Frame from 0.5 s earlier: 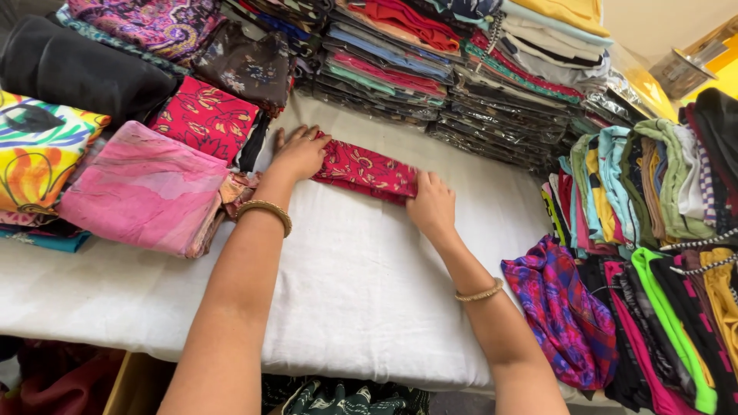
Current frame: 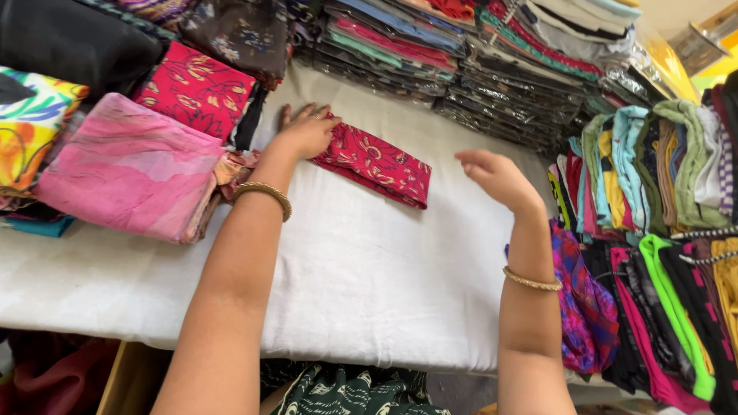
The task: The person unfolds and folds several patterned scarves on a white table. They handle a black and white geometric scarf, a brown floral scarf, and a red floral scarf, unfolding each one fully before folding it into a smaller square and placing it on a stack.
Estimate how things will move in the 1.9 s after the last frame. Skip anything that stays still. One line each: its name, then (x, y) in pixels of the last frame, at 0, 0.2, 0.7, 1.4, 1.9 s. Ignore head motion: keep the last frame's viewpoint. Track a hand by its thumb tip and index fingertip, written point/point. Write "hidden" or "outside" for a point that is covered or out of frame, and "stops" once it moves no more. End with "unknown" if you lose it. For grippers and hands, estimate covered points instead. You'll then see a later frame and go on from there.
red floral scarf: (371, 163) (371, 163) (402, 165) (401, 153) (382, 142)
left hand: (326, 132)/(338, 118) (331, 137)/(337, 114) (397, 161)/(406, 134) (417, 189)/(413, 159) (362, 140)/(367, 104)
right hand: (462, 175)/(452, 162) (429, 174)/(437, 156) (455, 168)/(465, 146) (449, 153)/(451, 150) (390, 114)/(399, 104)

